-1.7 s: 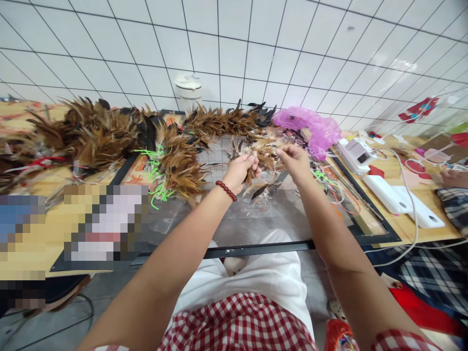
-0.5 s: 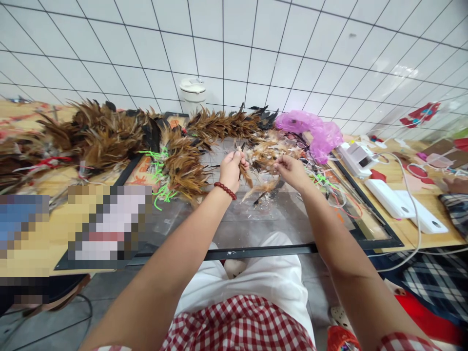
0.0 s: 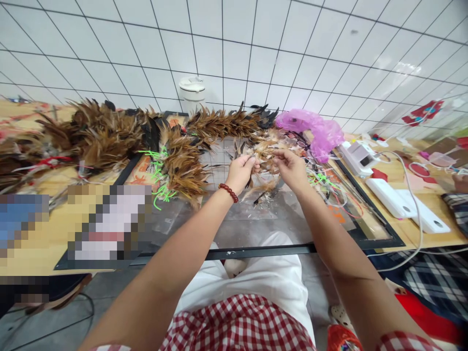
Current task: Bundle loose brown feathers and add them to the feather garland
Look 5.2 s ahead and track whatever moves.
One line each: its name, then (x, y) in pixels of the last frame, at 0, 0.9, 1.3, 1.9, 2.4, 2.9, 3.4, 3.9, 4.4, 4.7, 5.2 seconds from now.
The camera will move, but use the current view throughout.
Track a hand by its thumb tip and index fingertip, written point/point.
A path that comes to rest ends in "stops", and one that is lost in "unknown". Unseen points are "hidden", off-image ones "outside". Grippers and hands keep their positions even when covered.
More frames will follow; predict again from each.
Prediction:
small bundle of brown feathers: (250, 170) (256, 173) (256, 171) (260, 173) (261, 173) (261, 176) (252, 171) (241, 171) (243, 172) (242, 171) (249, 171)
left hand: (256, 159)/(260, 164) (263, 162)/(265, 168) (263, 161)/(264, 165) (266, 164)/(266, 170) (271, 163)/(267, 171) (269, 167)/(265, 175) (257, 157)/(255, 168) (241, 157)/(240, 160) (244, 156)/(243, 161) (243, 157)/(243, 161) (259, 160)/(256, 168)
right hand: (273, 160)/(269, 155) (266, 164)/(263, 163) (266, 162)/(264, 162) (267, 162)/(263, 155) (269, 161)/(263, 157) (265, 167)/(262, 166) (275, 155)/(270, 158) (279, 165)/(272, 163) (277, 153)/(275, 157) (274, 156)/(273, 154) (267, 169)/(254, 167)

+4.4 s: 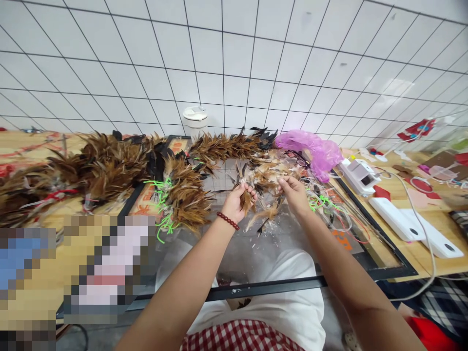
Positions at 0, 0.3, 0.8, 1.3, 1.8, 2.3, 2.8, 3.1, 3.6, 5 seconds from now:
left hand: (246, 182)/(245, 188) (245, 183)/(245, 188) (261, 187)/(259, 195) (258, 184)/(257, 192) (239, 181)/(242, 185) (239, 182)/(241, 185) (240, 182)/(242, 185) (241, 180)/(243, 184) (243, 181)/(245, 184) (245, 178)/(246, 183)
right hand: (278, 179)/(277, 182) (276, 183)/(275, 179) (270, 195)/(257, 194) (277, 186)/(274, 174) (276, 184)/(272, 156) (275, 188)/(266, 183) (272, 161)/(271, 155) (259, 157)/(262, 152) (265, 157)/(264, 154) (278, 145)/(278, 145)

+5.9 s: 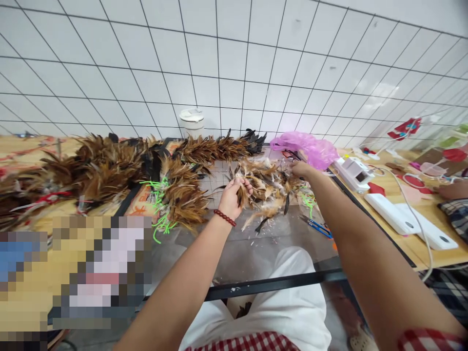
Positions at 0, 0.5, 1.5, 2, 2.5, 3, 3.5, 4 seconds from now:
small bundle of brown feathers: (241, 191) (231, 189) (254, 192) (265, 196) (255, 195) (255, 193) (251, 190) (257, 193)
neon green tie: hidden hidden hidden hidden hidden (325, 160) (294, 179) (264, 185)
left hand: (242, 175)/(242, 182) (228, 176)/(229, 179) (263, 186)/(259, 195) (274, 195)/(268, 201) (264, 186)/(260, 197) (263, 187)/(260, 196) (257, 182)/(255, 193) (262, 185)/(260, 195)

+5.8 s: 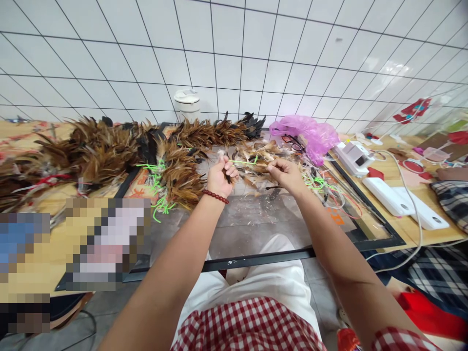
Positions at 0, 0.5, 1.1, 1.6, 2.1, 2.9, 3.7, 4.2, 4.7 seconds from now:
small bundle of brown feathers: (225, 167) (240, 167) (244, 165) (243, 166) (242, 168) (257, 175) (257, 176) (254, 172) (249, 169)
neon green tie: (248, 164) (250, 173) (254, 170) (247, 173) (250, 167) (254, 193) (255, 197) (254, 194) (252, 189)
blue thread snips: (316, 210) (316, 210) (316, 210) (316, 210) (296, 184) (275, 172) (278, 172) (277, 173) (269, 177)
left hand: (226, 155)/(227, 161) (243, 155)/(244, 165) (250, 159)/(250, 162) (248, 161)/(247, 170) (246, 162)/(246, 171) (264, 168)/(259, 178) (268, 173)/(261, 176) (265, 172)/(259, 174) (260, 167)/(255, 168)
right hand: (267, 168)/(267, 170) (250, 182)/(249, 178) (262, 170)/(261, 175) (307, 177)/(303, 180) (294, 188)/(292, 186) (263, 173)/(266, 178) (266, 172)/(266, 174) (267, 171)/(267, 175) (263, 176)/(260, 179)

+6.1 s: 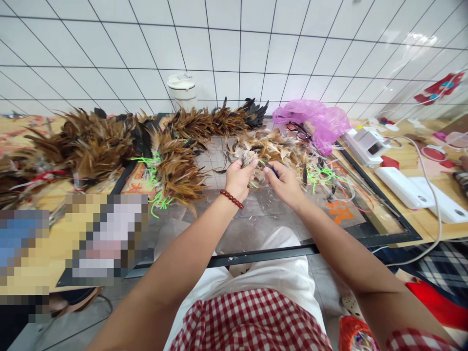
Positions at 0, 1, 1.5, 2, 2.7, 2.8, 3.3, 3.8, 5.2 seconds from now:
neon green tie: (252, 181) (253, 183) (254, 183) (256, 184) (255, 176) (253, 173) (256, 175) (257, 174) (261, 164)
blue thread snips: (271, 169) (272, 170) (275, 167) (278, 168) (288, 164) (294, 163) (273, 170) (274, 171) (276, 175)
right hand: (264, 169)/(265, 177) (265, 169)/(266, 177) (268, 167)/(266, 172) (265, 168)/(267, 165) (278, 162)/(282, 165) (283, 158)/(288, 162) (264, 169)/(270, 179) (265, 170)/(272, 180) (268, 164)/(267, 171)

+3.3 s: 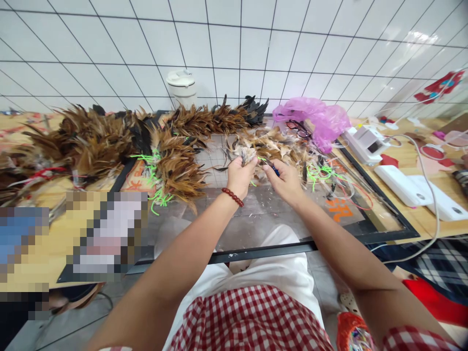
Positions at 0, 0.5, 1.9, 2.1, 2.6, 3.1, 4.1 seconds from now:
neon green tie: (256, 173) (257, 172) (261, 161) (259, 159) (259, 164) (260, 161) (262, 159)
left hand: (263, 156)/(255, 159) (263, 157)/(258, 154) (265, 155)/(261, 160) (253, 149)/(255, 156) (264, 153)/(262, 156) stops

